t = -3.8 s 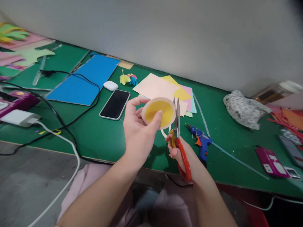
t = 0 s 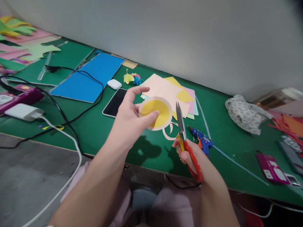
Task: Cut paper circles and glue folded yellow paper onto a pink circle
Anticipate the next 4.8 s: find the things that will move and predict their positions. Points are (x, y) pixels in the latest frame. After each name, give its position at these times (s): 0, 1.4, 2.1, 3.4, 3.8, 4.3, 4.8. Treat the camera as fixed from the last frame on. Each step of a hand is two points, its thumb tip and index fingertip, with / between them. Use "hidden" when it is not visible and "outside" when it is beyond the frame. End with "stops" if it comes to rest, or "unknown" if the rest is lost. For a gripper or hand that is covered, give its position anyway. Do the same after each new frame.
pink paper circle with yellow circle on top: (155, 113) (178, 133) (178, 131) (163, 114) stops
scissors with red and yellow handles: (184, 139) (216, 130) (214, 130) (177, 137) stops
left hand: (159, 113)/(149, 91) (182, 132)/(175, 117) (182, 130)/(174, 118) (166, 112)/(150, 102) (166, 113)/(151, 103) (166, 112)/(151, 102) (165, 111)/(150, 100)
right hand: (177, 150)/(173, 148) (192, 130)/(194, 127) (193, 131)/(193, 129) (164, 146)/(167, 141) (164, 145)/(166, 141) (164, 145)/(167, 142) (166, 145)/(168, 144)

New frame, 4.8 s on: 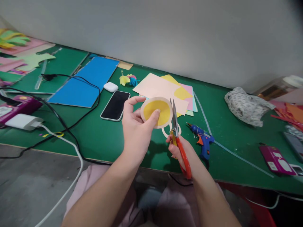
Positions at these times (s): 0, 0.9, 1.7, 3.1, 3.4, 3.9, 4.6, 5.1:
left hand: (160, 110)/(144, 100) (159, 110)/(144, 98) (164, 114)/(151, 103) (164, 113)/(148, 106) stops
right hand: (164, 145)/(167, 143) (172, 145)/(169, 143) (171, 145)/(169, 141) (167, 140)/(169, 136) (163, 143)/(166, 138) (163, 145)/(166, 140) stops

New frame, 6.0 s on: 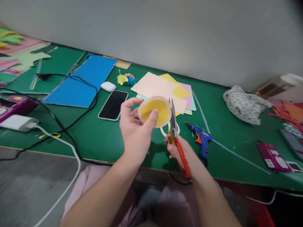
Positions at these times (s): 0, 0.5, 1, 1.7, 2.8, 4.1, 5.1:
pink paper circle with yellow circle on top: (155, 112) (154, 112) (153, 111) (151, 111) (152, 114) (164, 117) (173, 131)
scissors with red and yellow handles: (175, 136) (175, 136) (175, 136) (176, 136) (181, 135) (201, 127) (204, 129)
left hand: (159, 111)/(143, 103) (158, 111)/(142, 100) (157, 110)/(140, 98) (156, 110)/(140, 96) (156, 112)/(144, 97) (168, 117)/(157, 106) (176, 133)/(174, 114)
right hand: (164, 144)/(164, 142) (166, 144)/(165, 144) (167, 144)/(166, 145) (169, 145)/(169, 147) (176, 147)/(169, 142) (185, 131)/(181, 129) (179, 133)/(184, 125)

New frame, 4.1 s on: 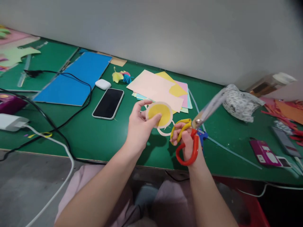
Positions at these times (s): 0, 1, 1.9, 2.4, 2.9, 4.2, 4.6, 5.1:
pink paper circle with yellow circle on top: (159, 115) (169, 129) (167, 125) (155, 118) (152, 118) (151, 119) stops
scissors with red and yellow handles: (196, 125) (198, 126) (199, 127) (178, 131) (175, 134) stops
left hand: (163, 115)/(152, 104) (171, 131)/(169, 112) (170, 123)/(161, 107) (157, 116)/(144, 93) (154, 117)/(143, 91) (152, 119)/(144, 93) (153, 120)/(145, 94) (152, 120)/(146, 94)
right hand: (180, 129)/(176, 127) (175, 131)/(179, 123) (175, 128)/(178, 124) (168, 144)/(168, 136) (166, 148)/(165, 139) stops

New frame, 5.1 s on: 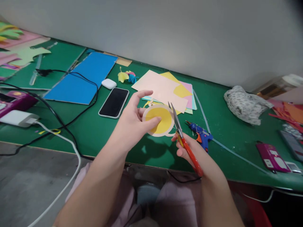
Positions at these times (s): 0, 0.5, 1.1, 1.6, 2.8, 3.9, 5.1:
pink paper circle with yellow circle on top: (158, 120) (157, 121) (156, 122) (157, 122) (156, 124) (156, 130) (163, 119)
scissors with red and yellow handles: (181, 136) (181, 136) (184, 136) (181, 137) (182, 139) (186, 142) (194, 127)
left hand: (159, 120)/(154, 94) (158, 121)/(153, 95) (157, 121)/(153, 95) (159, 121)/(154, 96) (158, 123)/(155, 98) (156, 130)/(159, 106) (166, 117)/(156, 101)
right hand: (171, 148)/(172, 141) (172, 148)/(173, 144) (174, 151)/(174, 142) (172, 149)/(173, 142) (174, 153)/(177, 148) (180, 161)/(186, 156) (185, 137)/(179, 131)

